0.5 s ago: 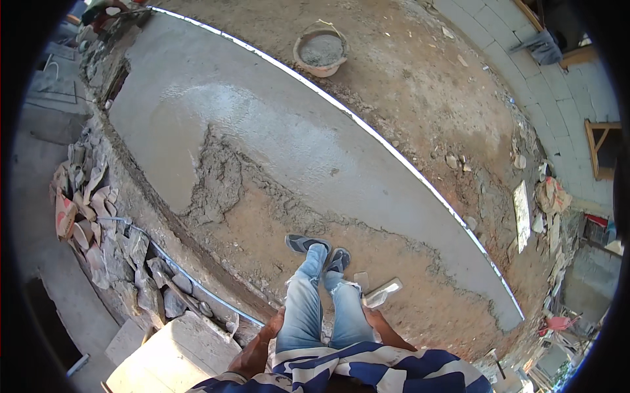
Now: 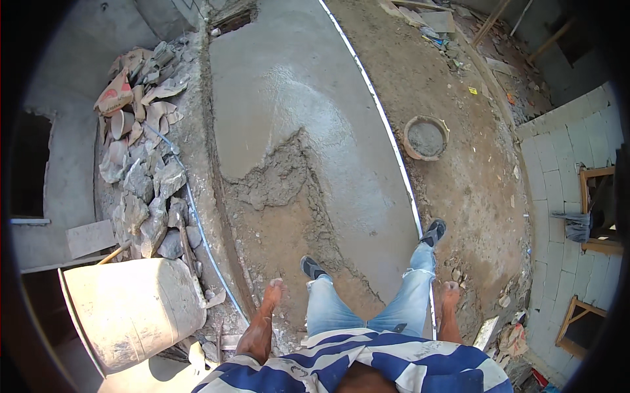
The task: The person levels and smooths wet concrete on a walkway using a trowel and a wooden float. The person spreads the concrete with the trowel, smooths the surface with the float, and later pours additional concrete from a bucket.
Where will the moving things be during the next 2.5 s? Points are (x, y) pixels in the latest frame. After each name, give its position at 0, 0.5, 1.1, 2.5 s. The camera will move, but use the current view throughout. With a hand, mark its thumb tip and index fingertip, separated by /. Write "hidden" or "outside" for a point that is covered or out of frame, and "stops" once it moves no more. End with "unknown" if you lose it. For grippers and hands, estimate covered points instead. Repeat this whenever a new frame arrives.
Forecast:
cement-stained red plastic bucket: (425, 139) (425, 139) (426, 144) (255, 229)
left hand: (279, 279)/(283, 281) (353, 357)/(352, 358) (373, 344)/(373, 345) (238, 262)/(242, 252)
right hand: (447, 283)/(450, 283) (437, 134)/(447, 125) (424, 148)/(430, 152) (264, 205)/(263, 202)

